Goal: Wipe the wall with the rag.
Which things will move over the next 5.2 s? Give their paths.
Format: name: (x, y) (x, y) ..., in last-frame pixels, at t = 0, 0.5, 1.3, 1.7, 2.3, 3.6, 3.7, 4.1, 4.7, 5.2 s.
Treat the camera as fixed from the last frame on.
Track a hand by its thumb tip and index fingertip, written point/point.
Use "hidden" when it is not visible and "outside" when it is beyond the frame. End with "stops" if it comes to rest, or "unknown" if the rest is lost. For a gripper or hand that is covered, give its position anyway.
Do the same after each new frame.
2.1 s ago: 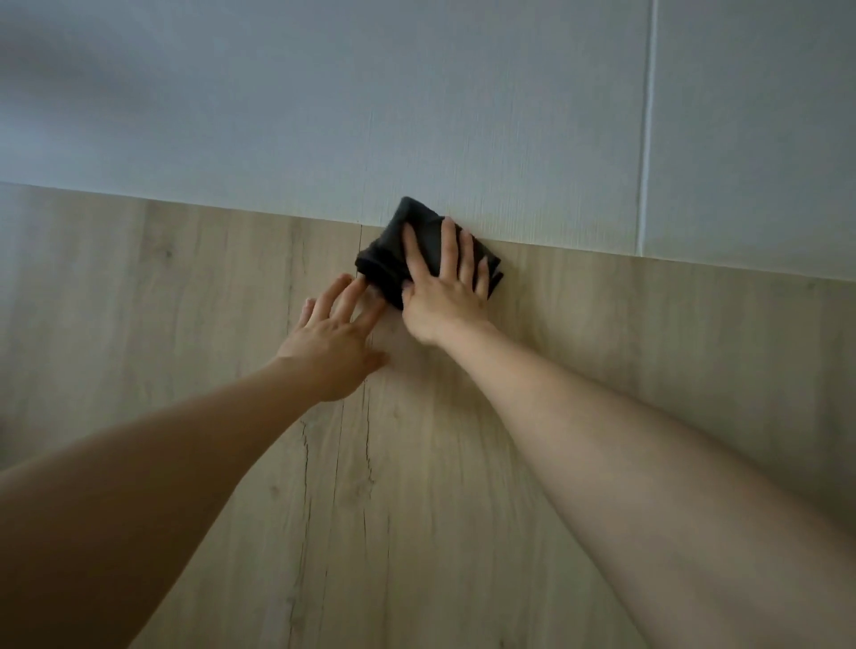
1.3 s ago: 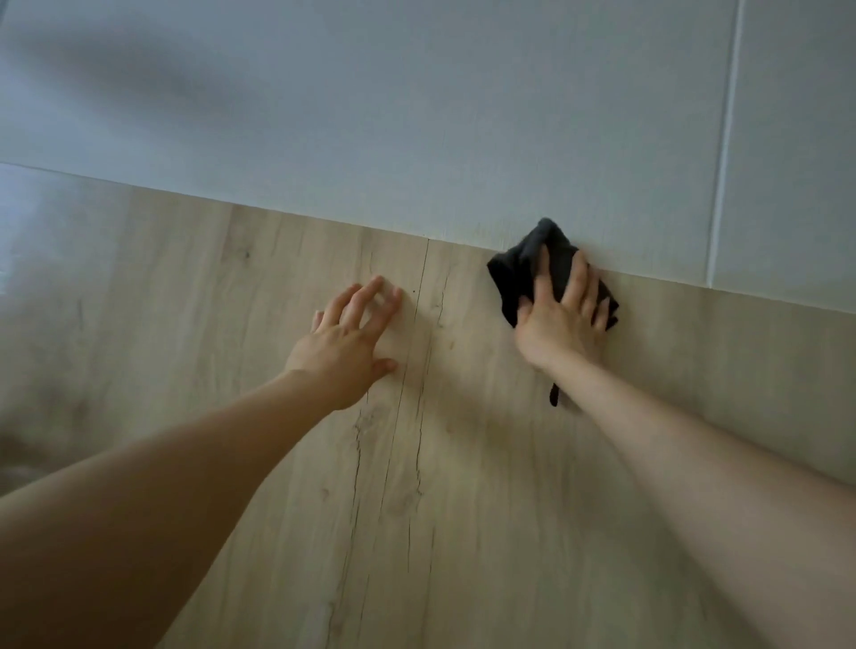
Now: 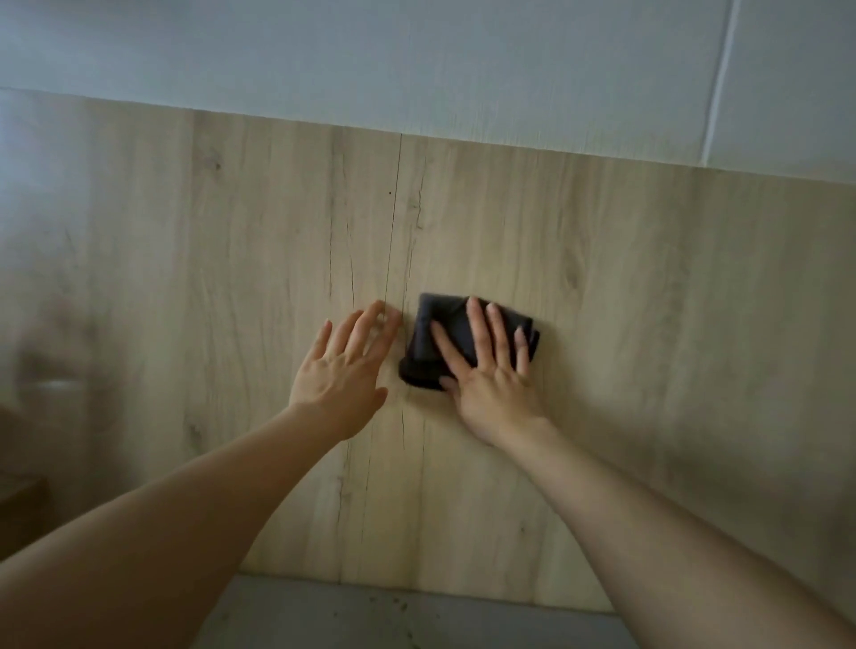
dark gray rag: (465, 340) (457, 378) (479, 380) (447, 479) (461, 490) (464, 557) (410, 551) (471, 561) (488, 569) (446, 567)
left hand: (394, 379)/(391, 301) (380, 406)/(387, 329) (356, 460)/(375, 388) (357, 475)/(379, 404) (348, 522)/(372, 451) (313, 638)/(342, 598) (316, 638)/(341, 599) (318, 627)/(343, 596) stops
right hand: (441, 368)/(441, 310) (440, 413)/(428, 352) (481, 410)/(449, 354) (469, 502)/(418, 468) (490, 498)/(430, 473) (476, 572)/(450, 565) (424, 581)/(409, 575) (485, 587)/(462, 582) (491, 597)/(477, 597) (452, 583)/(433, 582)

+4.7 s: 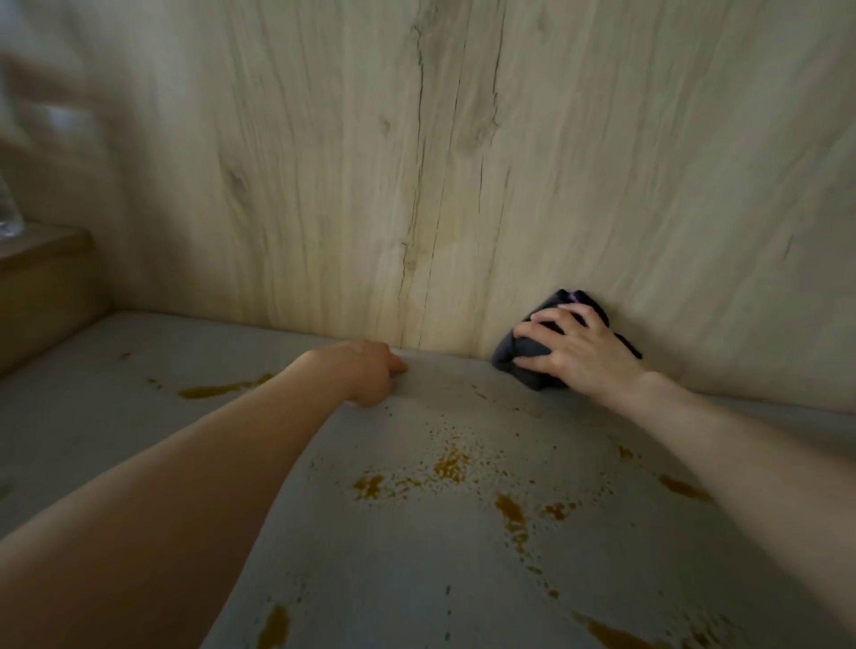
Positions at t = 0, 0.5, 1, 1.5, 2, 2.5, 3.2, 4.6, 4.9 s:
dark gray rag: (550, 340) (508, 336) (497, 330) (477, 218) (492, 150) (505, 42) outside outside outside
left hand: (392, 373)/(406, 357) (387, 372)/(408, 358) (387, 380)/(401, 364) (382, 380)/(402, 366) (380, 292)/(402, 271) (355, 54)/outside (344, 15)/outside outside outside
right hand: (553, 361)/(534, 363) (515, 348)/(493, 349) (510, 342)/(476, 336) (489, 237)/(442, 198) (478, 185)/(453, 110) (479, 87)/outside outside outside outside

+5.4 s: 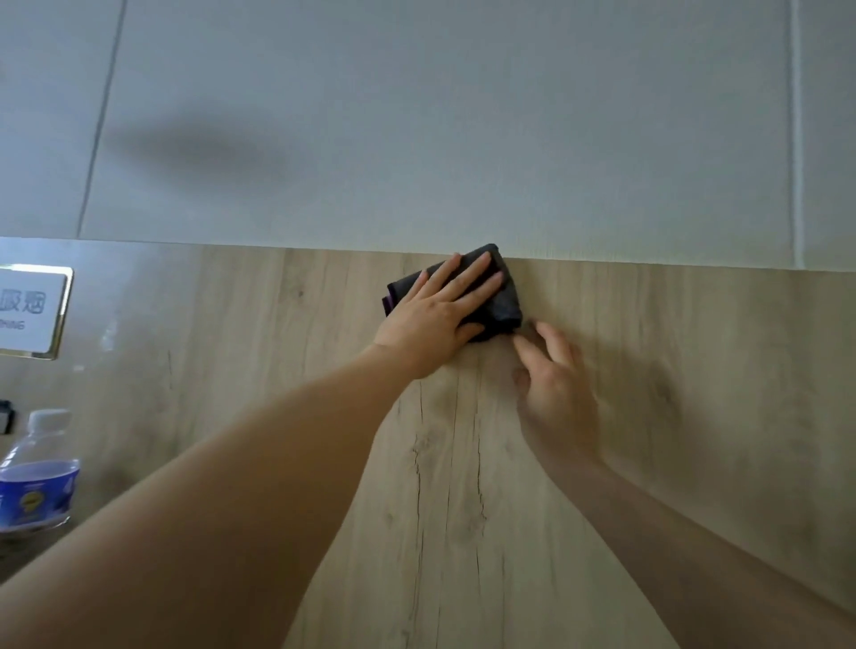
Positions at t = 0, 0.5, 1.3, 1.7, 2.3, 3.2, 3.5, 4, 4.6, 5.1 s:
dark gray rag: (457, 293) (442, 292) (325, 327) (243, 355) (296, 401) (314, 445) (429, 530) (342, 534) (394, 588) (293, 557)
left hand: (482, 316)/(496, 265) (478, 310)/(470, 254) (365, 318)/(329, 277) (275, 337)/(234, 308) (334, 378)/(289, 349) (355, 465)/(341, 409) (466, 564)/(472, 502) (390, 554)/(369, 495) (422, 626)/(432, 568) (347, 572)/(317, 517)
right hand: (528, 364)/(520, 331) (523, 390)/(554, 341) (450, 411)/(441, 353) (440, 414)/(441, 360) (476, 487)/(507, 430) (470, 564)/(497, 500) (499, 596)/(524, 523) (458, 626)/(477, 539) (476, 627)/(476, 542) (434, 636)/(407, 547)

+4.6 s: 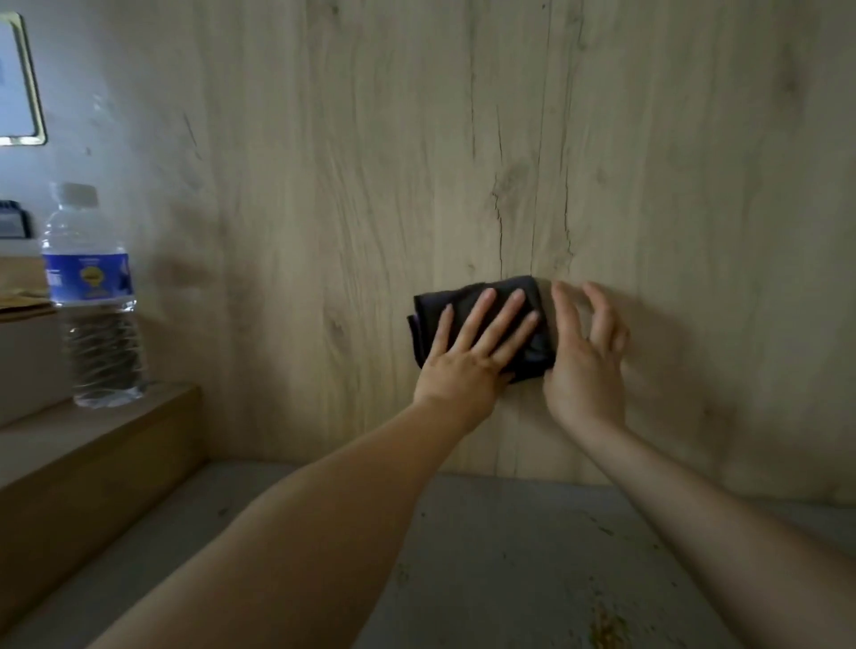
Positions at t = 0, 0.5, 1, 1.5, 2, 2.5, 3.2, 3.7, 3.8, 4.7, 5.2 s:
dark gray rag: (481, 329) (378, 313) (332, 301) (299, 284) (299, 353) (336, 355) (396, 370) (401, 388) (322, 391) (250, 414) (463, 443)
left hand: (509, 359)/(523, 302) (431, 324)/(398, 272) (379, 298)/(333, 249) (346, 268)/(293, 228) (340, 335)/(280, 305) (359, 378)/(350, 311) (256, 444)/(267, 433) (216, 481)/(205, 488) (213, 485)/(205, 488) (213, 479)/(211, 476) (303, 470)/(321, 465)
right hand: (559, 356)/(561, 280) (521, 365)/(493, 291) (483, 351)/(466, 277) (478, 351)/(454, 276) (477, 350)/(451, 276) (372, 364)/(357, 328) (395, 422)/(387, 354) (414, 428)/(383, 357) (319, 405)/(292, 348) (266, 467)/(253, 467) (470, 469)/(447, 469)

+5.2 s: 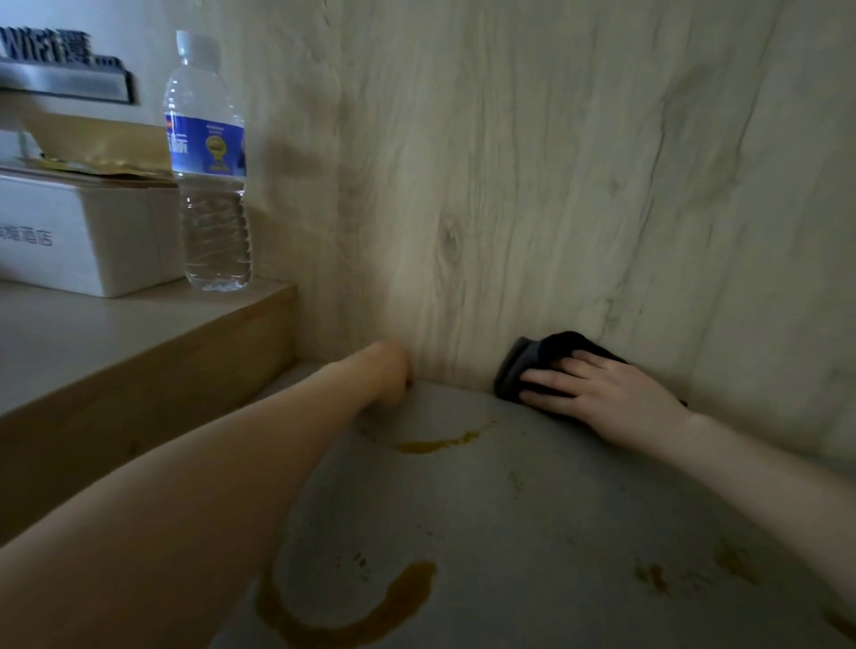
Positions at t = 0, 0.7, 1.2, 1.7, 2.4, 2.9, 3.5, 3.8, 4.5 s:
dark gray rag: (559, 373) (585, 290) (667, 311) (670, 357) (638, 384) (680, 391) outside (794, 403) (621, 377)
left hand: (398, 378)/(409, 377) (397, 388)/(402, 388) (470, 376)/(487, 368) (502, 409)/(505, 408) (496, 410)/(502, 412) (498, 407)/(500, 413) (608, 433)/(618, 413) (613, 440)/(623, 422) (584, 390)/(563, 372)
right hand: (568, 398)/(536, 396) (569, 342)/(558, 259) (638, 364)/(667, 280) (685, 397)/(661, 320) (664, 408)/(619, 406) (713, 423)/(655, 398) (851, 406)/(852, 364) (817, 400)/(802, 362) (649, 387)/(636, 357)

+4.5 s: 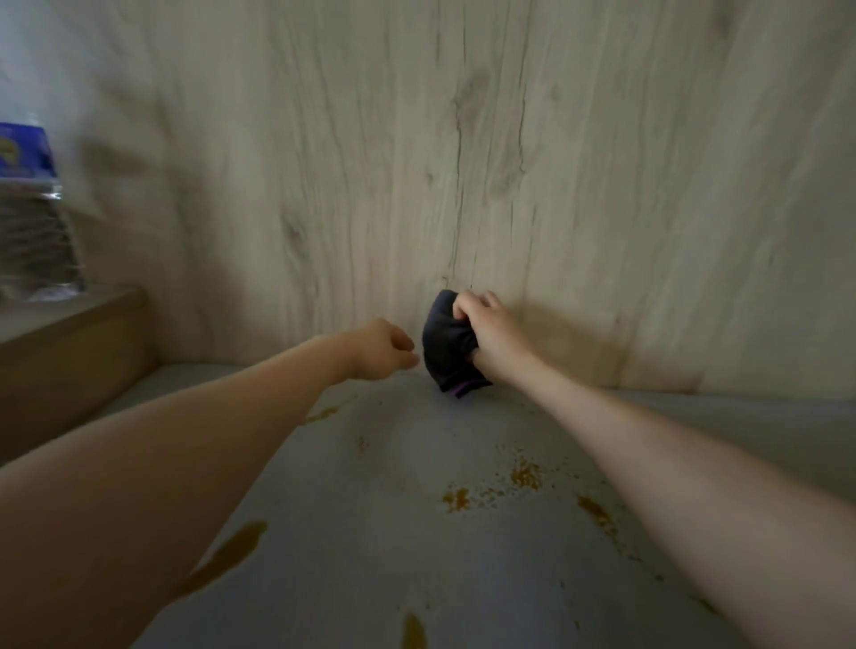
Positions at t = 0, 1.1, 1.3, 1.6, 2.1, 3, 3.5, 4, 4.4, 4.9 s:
dark gray rag: (453, 343) (267, 284) (262, 309) (249, 330) (187, 369) (230, 365) (266, 363) (469, 381) (485, 392) (491, 388)
left hand: (421, 358)/(412, 344) (251, 256)/(259, 286) (233, 307)/(223, 327) (162, 387)/(172, 361) (153, 393)/(155, 384) (151, 421)/(153, 399) (170, 382)/(192, 367) (436, 381)/(431, 357) (453, 421)/(439, 378) (460, 423)/(447, 379)
right hand: (476, 349)/(462, 325) (252, 269)/(244, 266) (268, 302)/(245, 296) (270, 329)/(240, 315) (164, 365)/(165, 384) (233, 358)/(229, 377) (270, 359)/(268, 382) (480, 375)/(466, 388) (494, 407)/(475, 397) (499, 389)/(474, 379)

